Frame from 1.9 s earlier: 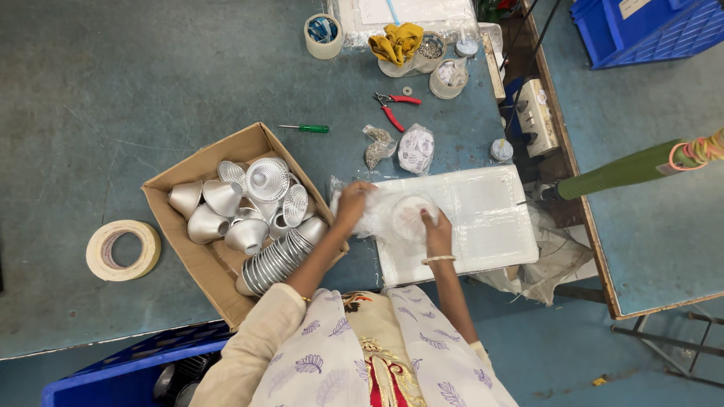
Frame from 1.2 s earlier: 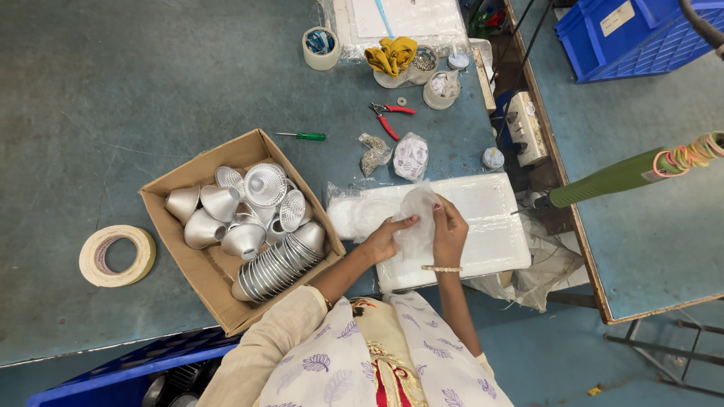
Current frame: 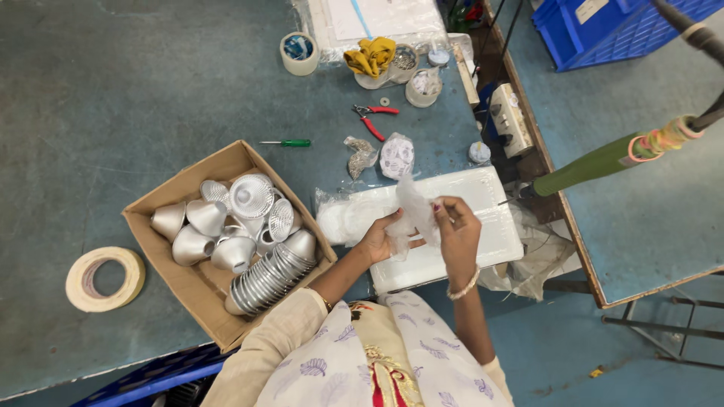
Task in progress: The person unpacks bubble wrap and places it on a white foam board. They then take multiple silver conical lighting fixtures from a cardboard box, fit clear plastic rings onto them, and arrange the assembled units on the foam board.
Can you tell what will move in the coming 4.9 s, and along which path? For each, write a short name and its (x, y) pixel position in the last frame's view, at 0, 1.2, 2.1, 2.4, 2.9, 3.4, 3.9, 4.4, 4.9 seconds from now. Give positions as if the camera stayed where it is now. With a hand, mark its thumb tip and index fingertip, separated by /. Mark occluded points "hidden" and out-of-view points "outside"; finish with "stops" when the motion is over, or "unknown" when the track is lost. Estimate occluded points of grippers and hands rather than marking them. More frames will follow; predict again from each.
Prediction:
thin translucent plastic wrap: (412, 215) (410, 226) (412, 226) (409, 231) (408, 230) (399, 231) (390, 242) stops
left hand: (400, 209)/(411, 212) (392, 206)/(408, 207) (401, 218)/(396, 214) (397, 216)/(388, 210) (383, 225)/(385, 210) (375, 228)/(376, 214) (372, 236)/(370, 223) (383, 224)/(375, 219) (383, 230)/(376, 217)
right hand: (442, 206)/(439, 202) (447, 216)/(437, 214) (424, 235)/(422, 229) (412, 239)/(412, 236) (405, 243)/(405, 236) (393, 245)/(390, 246) (385, 250)/(388, 255) (394, 246)/(394, 245) (398, 247)/(396, 246)

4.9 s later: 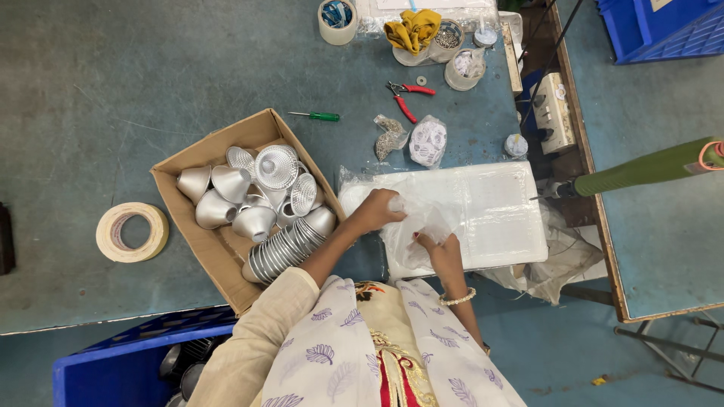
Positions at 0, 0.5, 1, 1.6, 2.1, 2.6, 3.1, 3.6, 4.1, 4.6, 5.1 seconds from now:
thin translucent plastic wrap: (414, 230) (419, 246) (425, 256) (456, 244) (418, 219) (401, 211) (414, 210) (374, 222) (358, 202) (398, 208) (458, 220)
left hand: (404, 217)/(399, 203) (410, 242)/(406, 222) (418, 248)/(411, 232) (411, 232)/(407, 223) (403, 208)/(394, 197) (374, 190)/(383, 189) (377, 194)/(386, 198) (377, 196)/(379, 198) (336, 205)/(342, 210) (392, 193)/(376, 175) (464, 210)/(461, 208)
right hand: (419, 237)/(417, 235) (418, 258)/(425, 266) (425, 267)/(432, 273) (470, 244)/(468, 237) (462, 233)/(462, 230) (488, 209)/(492, 209) (479, 221)/(478, 217) (391, 226)/(387, 211) (387, 202)/(395, 189) (447, 209)/(441, 205) (482, 234)/(481, 230)

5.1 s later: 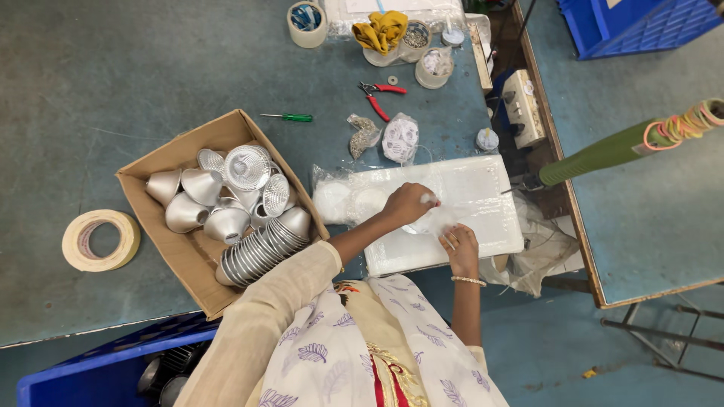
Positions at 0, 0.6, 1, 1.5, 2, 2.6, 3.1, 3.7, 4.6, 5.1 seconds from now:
thin translucent plastic wrap: (433, 215) (344, 177) (323, 214) (340, 214) (378, 229) (388, 225) (395, 220) (399, 216) (383, 210) (354, 215)
left hand: (436, 204)/(433, 203) (352, 161)/(349, 165) (319, 192)/(323, 179) (333, 193)/(340, 182) (389, 204)/(389, 203) (398, 205)/(390, 199) (392, 212)/(383, 199) (393, 205)/(389, 198) (395, 189)/(394, 190) (353, 195)/(354, 191)
right hand: (458, 229)/(458, 225) (365, 231)/(377, 198) (376, 221)/(399, 201) (395, 220)/(400, 213) (433, 228)/(421, 213) (419, 209)/(412, 201) (437, 207)/(428, 202) (435, 202)/(434, 203) (475, 191)/(477, 187) (403, 195)/(400, 186)

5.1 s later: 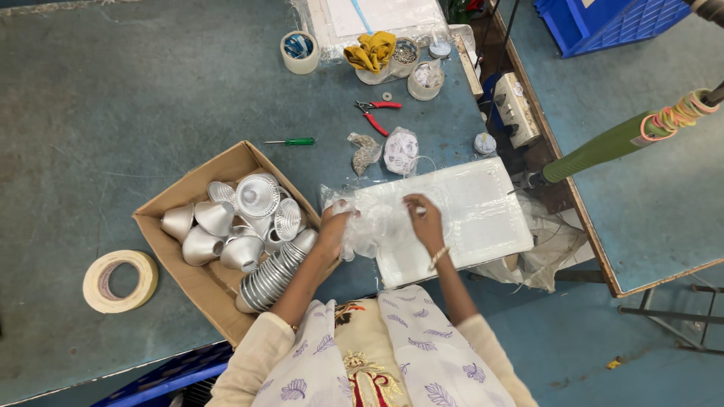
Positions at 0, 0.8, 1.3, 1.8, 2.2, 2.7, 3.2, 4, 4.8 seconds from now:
thin translucent plastic wrap: (360, 232) (345, 255) (348, 244) (383, 232) (395, 239) (443, 216) (473, 211) (505, 254) hidden
left hand: (357, 213)/(357, 209) (341, 234)/(345, 225) (343, 226)/(346, 217) (376, 221)/(378, 212) (387, 230)/(387, 220) (432, 201)/(443, 198) (471, 191)/(476, 182) (504, 216)/(492, 224) (456, 231)/(448, 226)
right hand: (405, 207)/(402, 198) (451, 186)/(451, 184) (446, 206)/(447, 196) (442, 218)/(433, 216) (464, 201)/(462, 204) (454, 231)/(452, 205) (471, 218)/(471, 204) (503, 257)/(503, 249) (524, 258)/(536, 257)

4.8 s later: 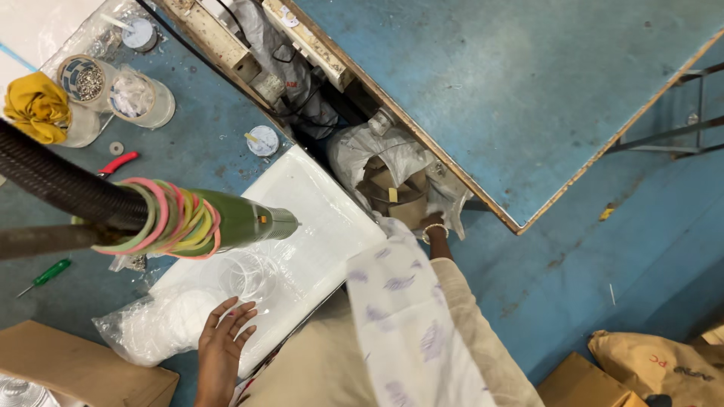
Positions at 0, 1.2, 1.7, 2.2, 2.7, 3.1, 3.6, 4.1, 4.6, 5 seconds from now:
left hand: (230, 315)/(235, 300) outside outside outside outside outside outside/(320, 406) outside outside outside
right hand: (412, 216)/(433, 200) (351, 379)/(341, 343) unknown

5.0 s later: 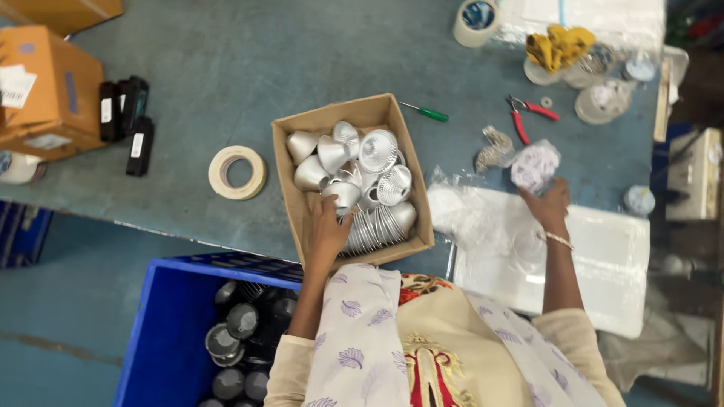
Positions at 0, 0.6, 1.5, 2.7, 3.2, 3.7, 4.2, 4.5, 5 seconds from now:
silver conical reflector: (355, 239) (353, 225) (352, 215) (399, 223) (392, 220) (397, 223) (393, 226) (384, 220) (380, 215)
clear plastic ring lens: hidden hidden (496, 168) (428, 215) (427, 213) (431, 215) (431, 217) (407, 210) (396, 202)
left hand: (350, 215)/(334, 196) (364, 247)/(346, 209) (370, 228)/(348, 200) (416, 254)/(410, 189) (419, 245)/(407, 178) (422, 246)/(414, 181) (416, 248)/(407, 178) (413, 230)/(392, 176) (369, 201)/(387, 178)
right hand: (517, 189)/(556, 174) (552, 170)/(585, 137) (511, 171)/(486, 132) (414, 278)/(414, 174) (416, 278)/(416, 174) (418, 279)/(419, 175) (419, 277)/(419, 176) (406, 256)/(395, 187) (401, 232)/(390, 205)

